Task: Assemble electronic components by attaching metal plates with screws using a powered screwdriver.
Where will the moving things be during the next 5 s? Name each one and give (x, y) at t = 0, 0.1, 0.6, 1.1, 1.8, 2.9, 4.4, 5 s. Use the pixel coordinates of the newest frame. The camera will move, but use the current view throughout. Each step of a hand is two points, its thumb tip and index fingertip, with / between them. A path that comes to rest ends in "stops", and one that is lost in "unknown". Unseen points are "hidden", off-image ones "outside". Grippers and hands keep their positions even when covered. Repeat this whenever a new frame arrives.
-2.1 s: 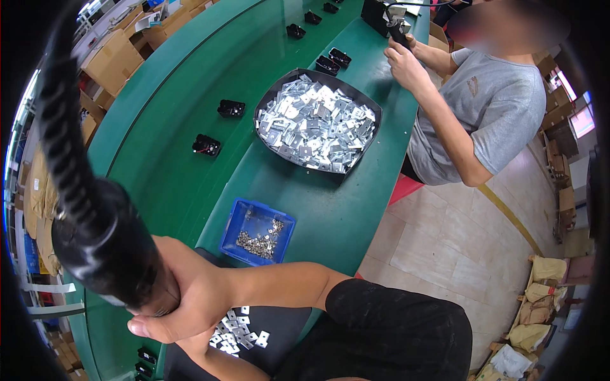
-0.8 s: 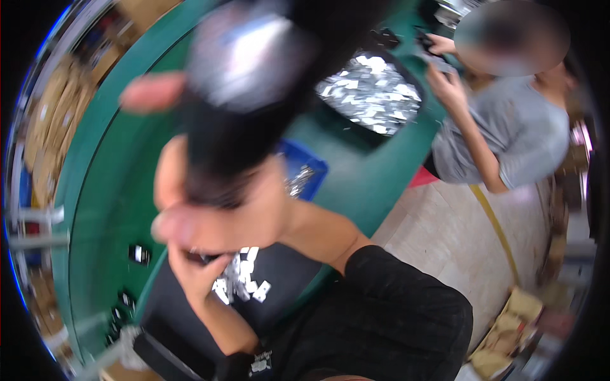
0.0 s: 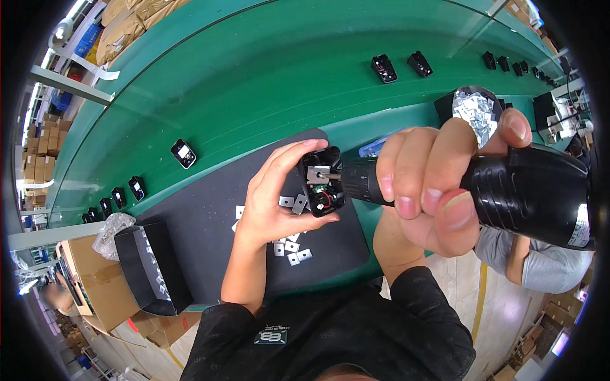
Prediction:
black electric screwdriver: (477, 189) (473, 188) (469, 190) (467, 187) (460, 219) (481, 231) (540, 225) (561, 268)
black plastic housing with wires: (322, 181) (321, 182) (323, 184) (326, 186) (335, 208) (349, 201) (247, 123) (247, 123)
black plastic housing with wires: (384, 69) (384, 69) (384, 69) (384, 69) (384, 69) (384, 69) (353, 78) (291, 169)
left hand: (336, 216)/(315, 142) (335, 216)/(315, 144) (337, 217)/(317, 144) (341, 221)/(321, 148) (337, 242)/(341, 172) (352, 226)/(354, 167) (357, 94)/(353, 80) (288, 188)/(287, 173)
right hand: (455, 218)/(517, 104) (450, 213)/(508, 94) (427, 243)/(514, 144) (410, 227)/(507, 133) (444, 283)/(503, 256) (459, 289)/(541, 276) (554, 261)/(585, 215) unknown

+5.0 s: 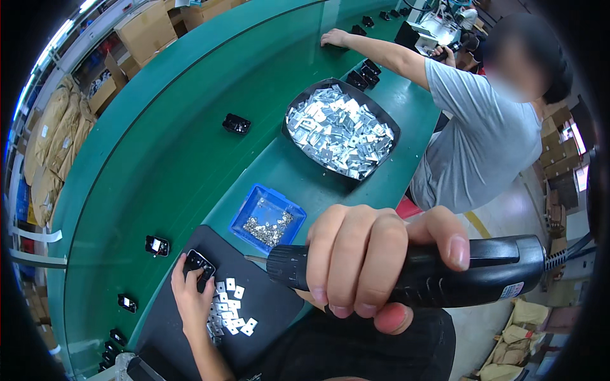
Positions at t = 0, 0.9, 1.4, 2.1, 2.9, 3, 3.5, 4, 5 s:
black electric screwdriver: (405, 271) (355, 311) (352, 273) (360, 246) (349, 250) (350, 250) (357, 259) (383, 285) (334, 287)
small metal plate with hole: hidden (198, 314) (197, 271) (197, 263) (200, 264) (204, 263) (201, 264) stops
left hand: (209, 283)/(200, 273) (202, 316)/(194, 315) (195, 277)/(190, 273) (201, 267)/(191, 259) (204, 267)/(195, 261) (206, 266)/(190, 255) (224, 254)/(221, 246) (277, 214)/(274, 211) (277, 224)/(275, 220)
right hand: (385, 327)/(484, 243) (388, 357)/(453, 330) (395, 330)/(456, 261) (419, 308)/(440, 252) (403, 315)/(428, 266) (405, 317)/(429, 269) (410, 324)/(449, 272) (408, 345)/(472, 302) (366, 345)/(415, 305)

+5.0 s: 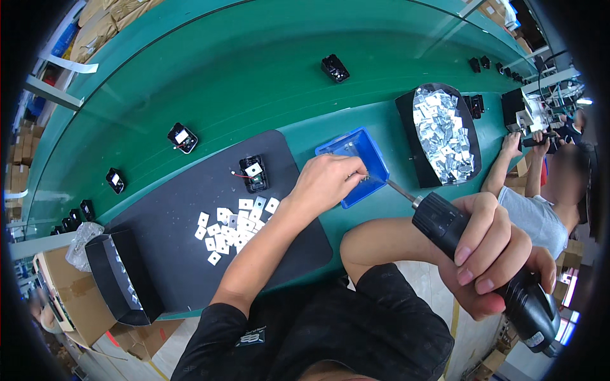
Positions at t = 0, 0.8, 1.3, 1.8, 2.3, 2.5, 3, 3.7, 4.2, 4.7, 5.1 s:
black electric screwdriver: (486, 265) (474, 259) (468, 269) (459, 271) (459, 260) (465, 260) (529, 274) (512, 242) (494, 270) (416, 282) (411, 287)
black plastic housing with wires: (254, 174) (254, 174) (254, 174) (254, 174) (254, 174) (254, 174) (266, 170) (269, 155) (270, 180) (284, 194) (286, 200)
small metal plate with hole: (254, 170) (254, 170) (254, 170) (254, 170) (254, 170) (254, 170) (268, 164) (271, 149) (269, 175) (279, 185) (280, 192)
small silver screw: (366, 177) (360, 186) (351, 195) (346, 195) (336, 190) (334, 183) hidden hidden hidden (261, 199) (255, 200)
left hand: (360, 177)/(361, 173) (354, 196)/(350, 182) (346, 197)/(346, 186) (342, 197)/(342, 184) (334, 200)/(337, 171) (275, 196)/(272, 133) (261, 193)/(261, 147) (283, 192)/(245, 110) (279, 215)/(261, 150) (291, 217)/(278, 155) (295, 225)/(283, 159)
right hand: (486, 320)/(547, 286) (486, 321)/(551, 276) (473, 338)/(542, 295) (462, 341)/(537, 304) (456, 328)/(539, 289) (461, 327)/(549, 281) (448, 289)/(531, 218) (422, 244)/(509, 175) (415, 295)/(501, 231) (421, 337)/(524, 292) (406, 342)/(516, 304)

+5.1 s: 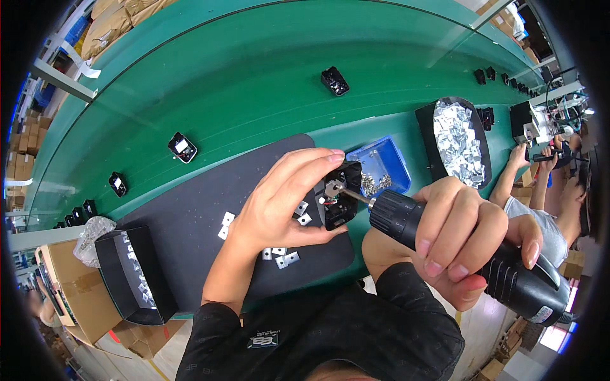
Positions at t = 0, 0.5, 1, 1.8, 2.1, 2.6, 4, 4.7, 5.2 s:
black electric screwdriver: (467, 252) (467, 256) (467, 255) (472, 244) (471, 252) (490, 262) (495, 248) (489, 249) (488, 246)
black plastic housing with wires: (337, 195) (340, 194) (343, 199) (349, 204) (354, 208) (239, 124) (218, 140) stops
black plastic housing with wires: (335, 81) (335, 81) (335, 81) (335, 81) (335, 81) (335, 81) (286, 172) (292, 171) (292, 171)
small metal plate with hole: (334, 188) (335, 188) (339, 193) (346, 197) (351, 202) (239, 122) (218, 138) stops
small metal plate with hole: hidden hidden hidden hidden hidden hidden hidden (254, 210) (290, 170)
left hand: (340, 220)/(343, 157) (341, 219)/(346, 158) (345, 224)/(350, 164) (342, 235)/(359, 172) (339, 244)/(357, 178) (250, 137)/(225, 114) (290, 192)/(291, 159) (255, 219)/(251, 211) (285, 175)/(280, 169)
right hand: (465, 300)/(538, 254) (459, 301)/(530, 264) (448, 302)/(512, 280) (442, 289)/(503, 267) (449, 303)/(487, 301) (486, 307)/(520, 303) (495, 292)/(530, 285) (490, 299)/(527, 291) (491, 301)/(523, 294)

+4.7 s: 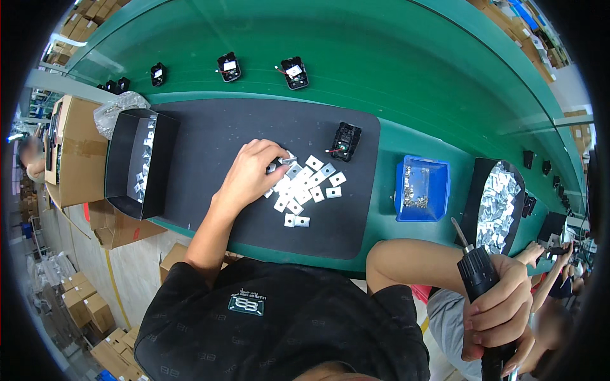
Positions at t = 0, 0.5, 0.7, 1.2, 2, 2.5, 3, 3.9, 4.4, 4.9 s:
black electric screwdriver: (491, 310) (491, 307) (491, 307) (486, 308) (488, 309) (490, 321) (489, 326) (490, 306) (484, 295) (483, 299)
black plastic housing with wires: (345, 141) (345, 141) (345, 141) (346, 144) (337, 151) (351, 146) stops
small metal plate with hole: (287, 159) (344, 139) (339, 141) (349, 141) (341, 148) (350, 146) stops
small silver screw: hidden hidden hidden hidden hidden hidden hidden (408, 175) (410, 191) (412, 192)
left hand: (283, 168)/(284, 158) (336, 141)/(334, 133) (340, 143)/(336, 137) (346, 141)/(347, 126) (333, 150)/(349, 138) (414, 181)/(419, 176) (407, 187)/(408, 187) (398, 171)/(409, 166) (400, 184)/(406, 184) (401, 185)/(412, 187)
right hand: (467, 359)/(502, 368) (467, 361)/(497, 369) (469, 364)/(499, 369) (461, 364)/(491, 373) (461, 362)/(488, 375) (461, 363)/(486, 376) (460, 361)/(490, 375) (479, 361)/(512, 360) stops

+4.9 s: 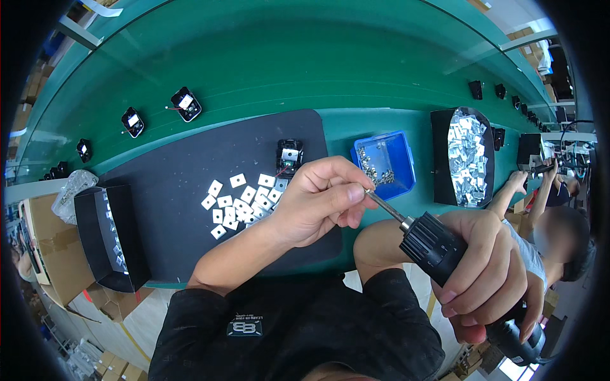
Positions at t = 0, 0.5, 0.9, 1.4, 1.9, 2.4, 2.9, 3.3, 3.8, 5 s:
black electric screwdriver: (472, 286) (470, 285) (474, 281) (481, 281) (481, 269) (492, 226) (489, 212) (491, 212) (490, 218) (489, 224)
black plastic housing with wires: (290, 158) (290, 158) (290, 158) (289, 158) (299, 140) (338, 165) (342, 175) stops
small metal plate with hole: (291, 154) (291, 154) (291, 154) (290, 154) (301, 135) (336, 157) (342, 166) stops
small silver screw: (366, 190) (370, 190) (365, 193) (383, 195) (373, 188) (356, 175) (347, 169) (349, 171) (343, 172) (340, 172)
left hand: (352, 186)/(365, 185) (359, 187)/(368, 188) (349, 197)/(373, 161) (285, 189)/(298, 129) (302, 164)/(304, 114) (335, 196)/(355, 126) (336, 207)/(354, 136) (337, 209)/(356, 137) (337, 210)/(354, 136) (338, 209)/(353, 132)
right hand: (471, 345)/(513, 336) (464, 346)/(507, 341) (464, 342)/(510, 334) (480, 332)/(523, 322) (473, 331)/(527, 315) (503, 269)/(570, 204) (496, 246)/(563, 166) (491, 244)/(560, 162) (489, 255)/(559, 177) (482, 257)/(561, 189)

